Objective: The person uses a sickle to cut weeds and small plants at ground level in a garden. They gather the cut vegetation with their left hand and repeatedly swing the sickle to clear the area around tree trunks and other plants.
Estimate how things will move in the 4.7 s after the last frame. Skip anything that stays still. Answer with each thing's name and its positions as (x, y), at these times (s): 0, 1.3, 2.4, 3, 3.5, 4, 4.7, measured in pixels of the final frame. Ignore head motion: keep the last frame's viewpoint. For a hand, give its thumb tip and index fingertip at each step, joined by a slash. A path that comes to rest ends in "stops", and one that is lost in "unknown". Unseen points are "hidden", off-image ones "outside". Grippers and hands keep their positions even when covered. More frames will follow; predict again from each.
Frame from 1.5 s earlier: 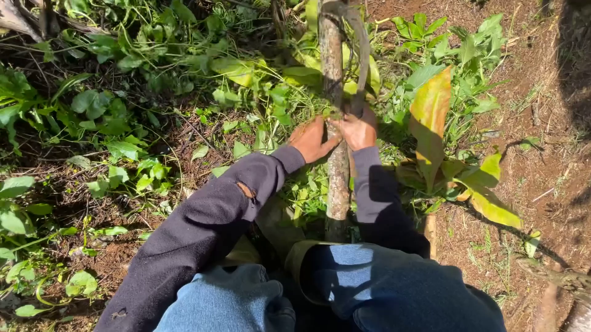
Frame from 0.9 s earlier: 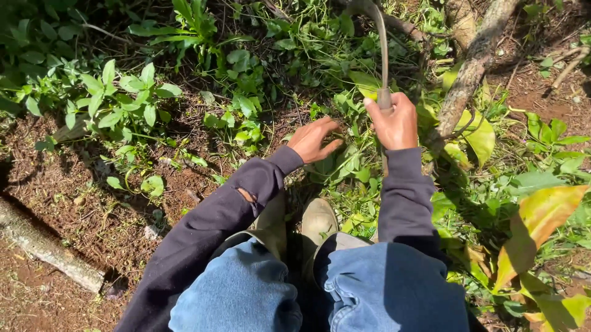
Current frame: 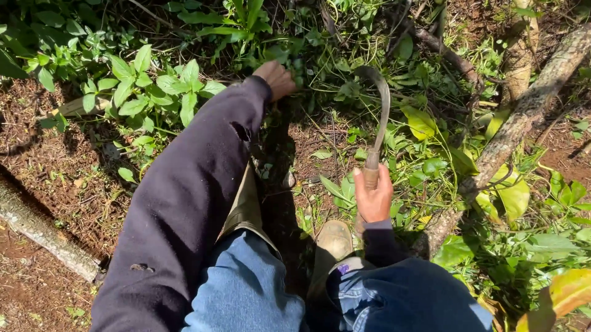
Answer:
curved sickle with wooden handle: (378, 143) (378, 173) (348, 55) (369, 134) (346, 116) (303, 124) (340, 109)
bunch of green weeds and dry leaves: (300, 60) (338, 22) (274, 33) (297, 13) (276, 53) (274, 34) (275, 70)
left hand: (279, 84)/(278, 85) (310, 34)/(303, 31) (275, 99)/(278, 85) (282, 81)/(307, 49) (265, 102)/(267, 99) (250, 67)/(272, 50) (266, 101)/(266, 96)
right hand: (356, 171)/(364, 170) (361, 193)/(367, 192) (330, 89)/(336, 83) (339, 164)/(343, 160) (332, 151)/(337, 142) (301, 160)/(304, 151) (332, 146)/(337, 138)

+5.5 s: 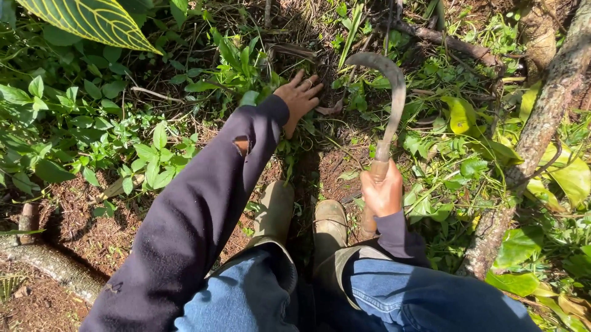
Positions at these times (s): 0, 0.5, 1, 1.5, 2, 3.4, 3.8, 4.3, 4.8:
curved sickle with wooden handle: (388, 138) (332, 139) (344, 125) (339, 112) (317, 132) (332, 122) (335, 103) (290, 120) (344, 83)
bunch of green weeds and dry leaves: (295, 92) (244, 124) (235, 127) (236, 126) (235, 125) (237, 122) (231, 107) (227, 105) (237, 100)
left hand: (289, 134)/(315, 98) (253, 154)/(247, 154) (251, 148)/(250, 147) (252, 149)/(252, 149) (252, 148)/(252, 150) (255, 149)/(254, 144) (260, 136)/(252, 118) (265, 135)/(266, 111) (255, 105)/(251, 95)
right hand: (371, 175)/(375, 163) (334, 175)/(335, 168) (341, 166)/(341, 159) (325, 150)/(326, 142) (323, 168)/(322, 160) (320, 161)/(320, 158) (317, 139)/(319, 136) (299, 152)/(301, 147) (319, 123)/(323, 119)

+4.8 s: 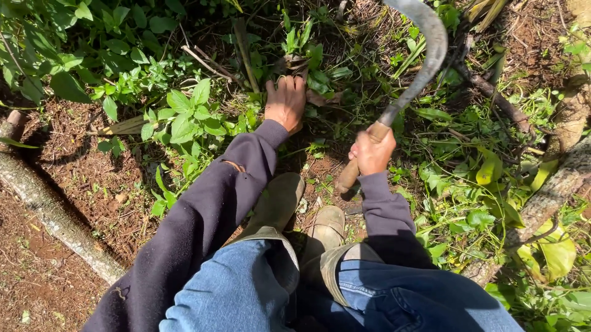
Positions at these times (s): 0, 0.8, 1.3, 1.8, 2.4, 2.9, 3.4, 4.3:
curved sickle with wooden handle: (399, 104) (338, 131) (389, 128) (385, 131) (396, 152) (392, 111) (364, 115) (359, 138)
bunch of green weeds and dry leaves: (282, 81) (280, 92) (283, 116) (288, 115) (320, 93) (303, 77) (277, 104) (274, 154)
left hand: (297, 92)/(296, 81) (296, 108)/(294, 100) (293, 143)/(302, 133) (297, 141)/(302, 138) (346, 115)/(362, 116) (308, 127)/(310, 100) (300, 119)/(296, 119) (290, 165)/(291, 170)
right hand: (360, 133)/(365, 131) (335, 168)/(335, 161) (368, 167)/(370, 162) (364, 169)/(369, 160) (371, 187)/(373, 179) (369, 148)/(371, 142) (353, 154)/(356, 149) (362, 180)/(362, 174)

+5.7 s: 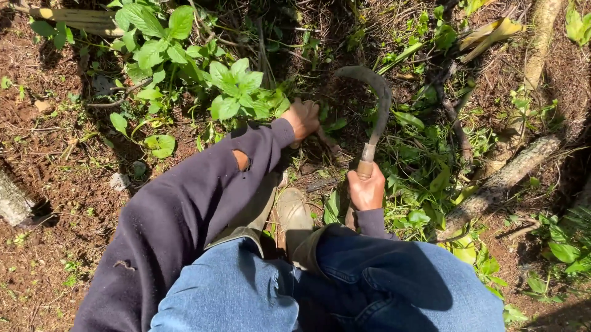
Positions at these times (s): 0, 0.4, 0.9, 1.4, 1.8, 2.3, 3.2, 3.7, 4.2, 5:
curved sickle with wooden handle: (374, 138) (366, 146) (256, 108) (305, 87) (281, 84) (248, 63) (255, 78) (240, 75) (289, 93) (259, 131)
bunch of green weeds and dry leaves: (272, 103) (191, 98) (170, 97) (166, 94) (154, 107) (147, 119) (137, 97) (144, 107) (149, 118) (147, 117)
left hand: (309, 123)/(306, 123) (239, 106)/(230, 114) (220, 129)/(223, 108) (210, 96)/(210, 90) (214, 141)/(185, 135) (207, 142)/(179, 143) (202, 114)/(139, 61) (212, 126)/(180, 106) (206, 138)/(182, 114) (182, 127)/(176, 80)
right hand: (355, 176)/(359, 172) (350, 183)/(353, 179) (276, 147)/(278, 137) (297, 127)/(304, 123) (286, 130)/(289, 119) (253, 110)/(252, 101) (262, 122)/(263, 109) (252, 117)/(252, 109) (290, 139)/(290, 128) (282, 168)/(283, 160)

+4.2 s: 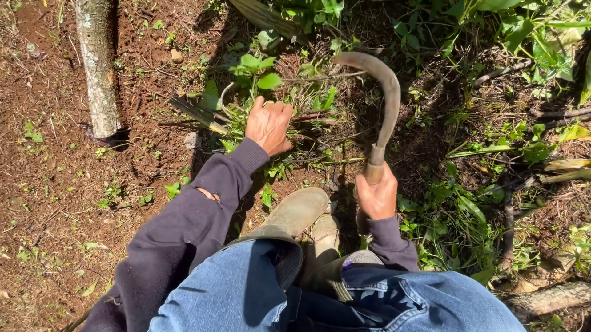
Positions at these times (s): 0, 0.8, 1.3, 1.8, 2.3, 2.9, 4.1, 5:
curved sickle with wooden handle: (382, 140) (339, 158) (380, 144) (359, 145) (337, 166) (319, 161) (353, 183) (345, 181)
bunch of green weeds and dry leaves: (257, 106) (263, 107) (264, 108) (238, 149) (233, 154) (221, 166) (204, 131) (216, 137)
left hand: (292, 143)/(284, 115) (282, 127)/(303, 90) (287, 141)/(308, 129) (277, 164)/(285, 161) (266, 178)/(277, 162) (261, 189)/(263, 153) (261, 138)/(264, 138) (257, 149)/(262, 147)
right hand: (363, 178)/(366, 169) (343, 199)/(346, 193) (365, 181)/(368, 175) (347, 182)/(351, 170) (343, 207)/(343, 203) (328, 199)/(329, 191) (354, 224)/(354, 218) (353, 226)/(352, 216)

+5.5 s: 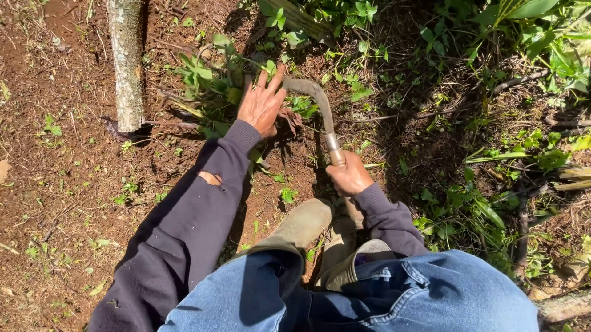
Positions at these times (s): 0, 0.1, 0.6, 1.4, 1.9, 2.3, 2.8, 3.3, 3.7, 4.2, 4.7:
curved sickle with wooden handle: (330, 131) (326, 126) (355, 80) (411, 133) (397, 128) (413, 129) (388, 113) (413, 155) (523, 165) (456, 157) (494, 136)
bunch of green weeds and dry leaves: (233, 92) (233, 89) (244, 54) (306, 93) (304, 75) (304, 80) (304, 79) (342, 80) (424, 17) (373, 66) (368, 63)
left hand: (270, 129)/(278, 98) (271, 120)/(276, 90) (282, 67)/(299, 37) (345, 114)/(348, 111) (343, 88)/(346, 82) (333, 94)/(345, 85) (334, 97)/(350, 86) (386, 102)/(384, 99) (460, 67)/(467, 53) (404, 101)/(417, 83) (391, 105)/(411, 85)
right hand: (327, 170)/(333, 166) (324, 165)/(328, 159) (341, 120)/(347, 117) (381, 165)/(384, 162) (379, 167)/(381, 162) (382, 161)/(384, 160) (371, 144)/(373, 144) (397, 204)/(397, 198) (476, 185)/(481, 186) (424, 184)/(425, 184) (451, 157)/(453, 157)

